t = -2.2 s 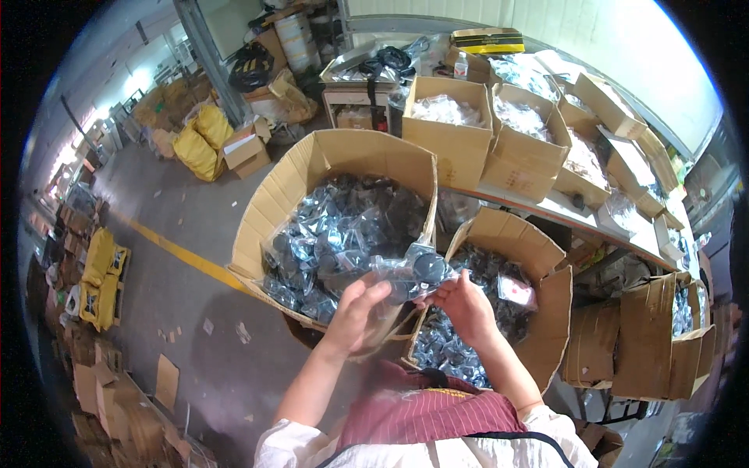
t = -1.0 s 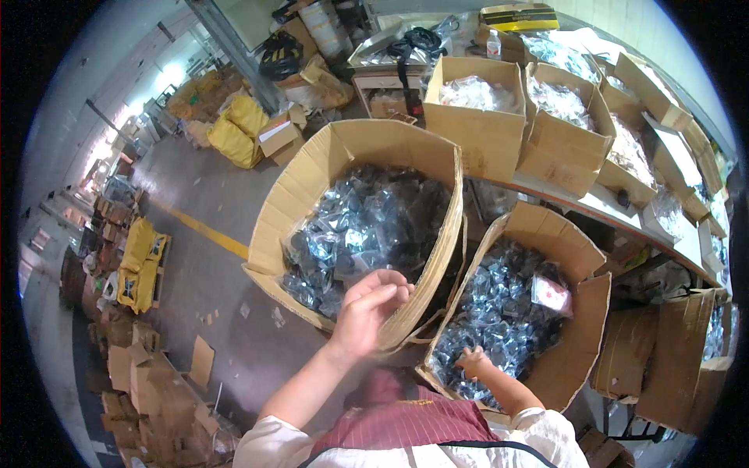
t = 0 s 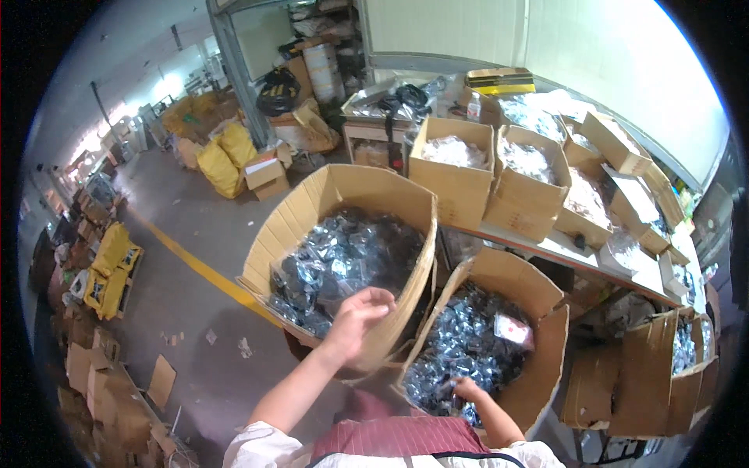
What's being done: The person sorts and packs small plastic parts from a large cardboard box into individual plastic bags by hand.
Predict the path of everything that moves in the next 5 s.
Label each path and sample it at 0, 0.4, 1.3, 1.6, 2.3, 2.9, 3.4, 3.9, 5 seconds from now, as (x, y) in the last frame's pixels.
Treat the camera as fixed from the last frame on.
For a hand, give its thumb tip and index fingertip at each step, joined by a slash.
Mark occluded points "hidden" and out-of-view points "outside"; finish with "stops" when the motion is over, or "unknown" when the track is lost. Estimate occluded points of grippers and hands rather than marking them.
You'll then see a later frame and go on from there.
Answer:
clear bag of black plastic parts: (452, 387) (502, 343) (500, 368) (492, 370) (478, 371) (432, 335) hidden hidden hidden
clear bag of black plastic parts: hidden (512, 334) (529, 373) (519, 387) (538, 390) (508, 372) (478, 376) (464, 372) (367, 289)
left hand: (386, 308)/(391, 297) (435, 362)/(442, 348) (495, 392)/(498, 368) (494, 398)/(494, 369) (455, 399)/(477, 361) (407, 340)/(436, 329) (450, 355)/(457, 335) (453, 351)/(459, 349) (348, 301)/(372, 292)
right hand: (452, 390)/(447, 382) (492, 359)/(502, 334) (515, 382)/(535, 364) (508, 393)/(528, 372) (538, 413)/(540, 380) (505, 389)/(501, 356) (473, 402)/(487, 350) (468, 406)/(477, 352) (454, 342)/(452, 323)

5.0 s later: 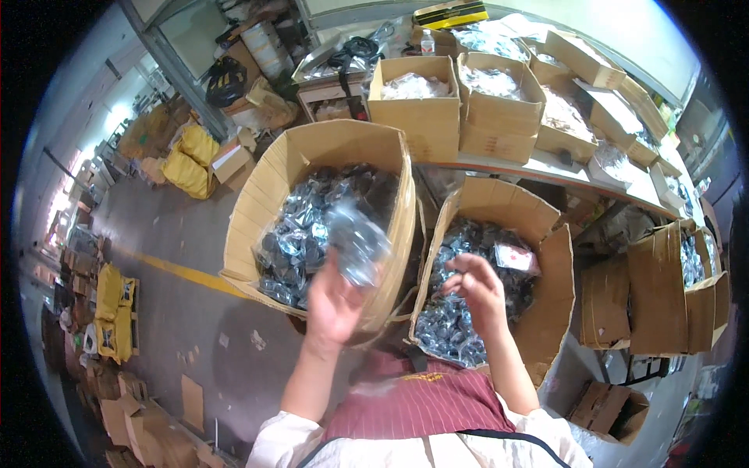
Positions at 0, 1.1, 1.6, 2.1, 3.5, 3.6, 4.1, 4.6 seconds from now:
clear bag of black plastic parts: hidden hidden hidden (505, 313) (503, 318) (504, 318) (499, 311) (466, 286)
clear bag of black plastic parts: hidden hidden hidden (516, 310) (519, 348) (522, 348) (536, 343) (533, 341)
clear bag of black plastic parts: hidden hidden hidden (505, 324) (513, 374) (516, 375) (532, 371) (529, 370)
left hand: (339, 261)/(364, 246) (368, 278)/(373, 268) (368, 277)/(374, 273) (457, 330)/(460, 304) (492, 318)/(500, 296) (496, 318)/(503, 297) (486, 309)/(495, 291) (445, 278)/(454, 263)
right hand: (463, 284)/(457, 263) (472, 376)/(452, 356) (498, 366)/(494, 353) (526, 306)/(499, 295) (541, 342)/(520, 311) (543, 340)/(522, 311) (555, 336)/(535, 312) (556, 338)/(532, 311)

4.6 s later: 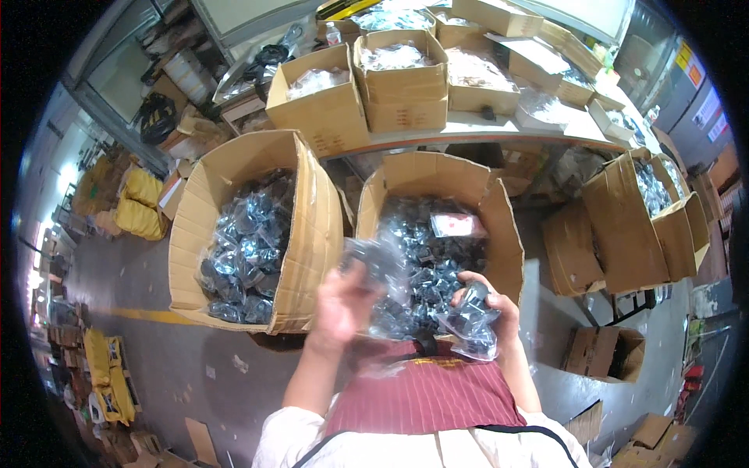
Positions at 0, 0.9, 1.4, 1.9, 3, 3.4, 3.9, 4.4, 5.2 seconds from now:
clear bag of black plastic parts: (470, 307) (437, 307) (270, 231) hidden hidden hidden hidden hidden hidden
clear bag of black plastic parts: (474, 338) (452, 335) (452, 314) (444, 306) (438, 298) (435, 297) (433, 293) (247, 255) hidden
left hand: (347, 264)/(360, 246) (441, 330)/(432, 297) (285, 261)/(313, 237) (431, 314)/(434, 295) (427, 315)/(428, 286) (417, 313)/(425, 292) (410, 307)/(424, 314) (266, 278)/(280, 258) (298, 310)/(281, 277)
right hand: (494, 299)/(463, 275) (460, 312)/(464, 277) (478, 311)/(472, 272) (471, 322)/(473, 270) (470, 305)/(463, 275) (472, 294)/(465, 279) (460, 302)/(459, 277) (423, 279)/(422, 269) (396, 314)/(391, 302)

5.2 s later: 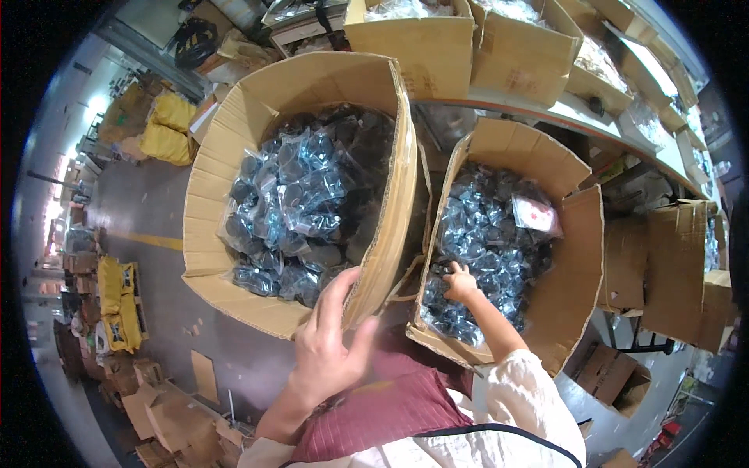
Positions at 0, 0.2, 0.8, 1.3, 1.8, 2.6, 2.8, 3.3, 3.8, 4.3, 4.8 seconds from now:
clear bag of black plastic parts: hidden (456, 287) (497, 313) (479, 340) (285, 220) hidden hidden hidden hidden hidden hidden
clear bag of black plastic parts: hidden (461, 294) (508, 340) (512, 355) (522, 340) (500, 338) (491, 330) (367, 238) hidden hidden hidden
left hand: (370, 320)/(353, 274) (376, 322)/(364, 276) (450, 343)/(458, 306) (479, 353)/(483, 313) (334, 271)/(383, 232) (493, 329)/(494, 296) (483, 331)/(481, 291) (354, 267)/(398, 242) (370, 289)/(356, 255) (381, 306)/(360, 262) (386, 305)/(363, 260)
right hand: (448, 294)/(444, 279) (466, 300)/(468, 281) (512, 356)/(509, 308) (505, 385)/(504, 331) (513, 392)/(549, 278) (515, 384)/(542, 296) (524, 362)/(527, 307) (525, 289)/(513, 262) (439, 309)/(437, 283) (441, 318)/(431, 297) (448, 314)/(437, 297)

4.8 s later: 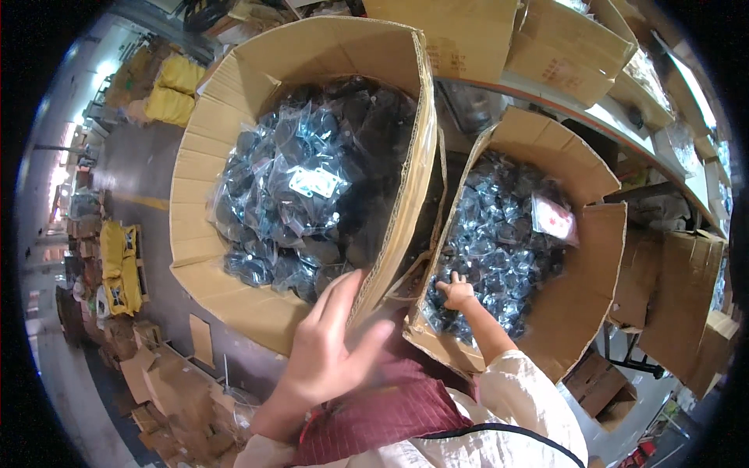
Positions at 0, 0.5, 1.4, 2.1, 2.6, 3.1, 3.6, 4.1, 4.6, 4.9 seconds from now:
clear bag of black plastic parts: hidden (491, 292) (531, 386) (519, 365) hidden hidden hidden hidden hidden hidden
clear bag of black plastic parts: hidden (501, 299) (551, 399) (537, 401) (549, 389) (533, 392) (538, 379) (532, 358) (322, 275) hidden
left hand: (381, 324)/(360, 272) (383, 316)/(372, 279) (520, 418)/(542, 360) (482, 391)/(532, 354) (411, 358)/(490, 302) (532, 376)/(548, 344) (513, 351)/(531, 339) (507, 364)/(518, 322) (319, 309)/(385, 271) (310, 310)/(322, 263)
right hand: (447, 305)/(438, 286) (492, 318)/(495, 272) (529, 417)/(587, 360) (530, 423)/(563, 358) (538, 410)/(588, 348) (526, 407)/(563, 377) (536, 401)/(575, 362) (541, 384)/(549, 348) (533, 358)/(528, 322) (485, 301)/(491, 275)

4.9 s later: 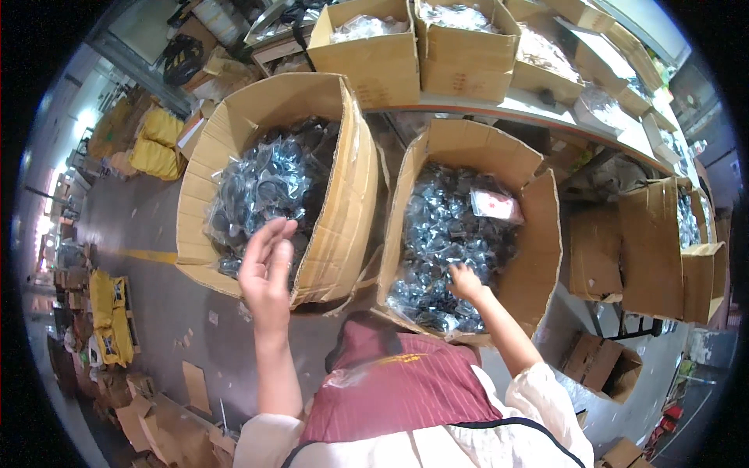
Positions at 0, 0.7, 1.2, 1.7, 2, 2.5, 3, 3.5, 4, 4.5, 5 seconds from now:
clear bag of black plastic parts: hidden hidden hidden hidden (455, 259) (469, 276) (452, 273) (443, 276) (442, 294) (420, 265) (255, 183)
clear bag of black plastic parts: hidden hidden hidden hidden (474, 288) (487, 328) (480, 347) (465, 342) (473, 341) (592, 291) (549, 286)
left hand: (278, 249)/(285, 222) (325, 252)/(311, 227) (334, 253)/(296, 219) (334, 249)/(309, 220) (325, 248)/(310, 227) (452, 305)/(447, 260) (420, 271)/(432, 256) (411, 270)/(426, 255) (424, 290)/(431, 270) (383, 255)/(408, 242) (276, 214)/(292, 182)
right hand: (446, 290)/(447, 266) (470, 324)/(459, 315) (461, 321)/(463, 309) (472, 304)/(468, 297) (470, 277)/(463, 259) (487, 295)/(477, 268) (492, 296)/(474, 279) (477, 303)/(467, 275) (476, 291)/(467, 286) (599, 279)/(595, 279) (563, 285)/(554, 275)

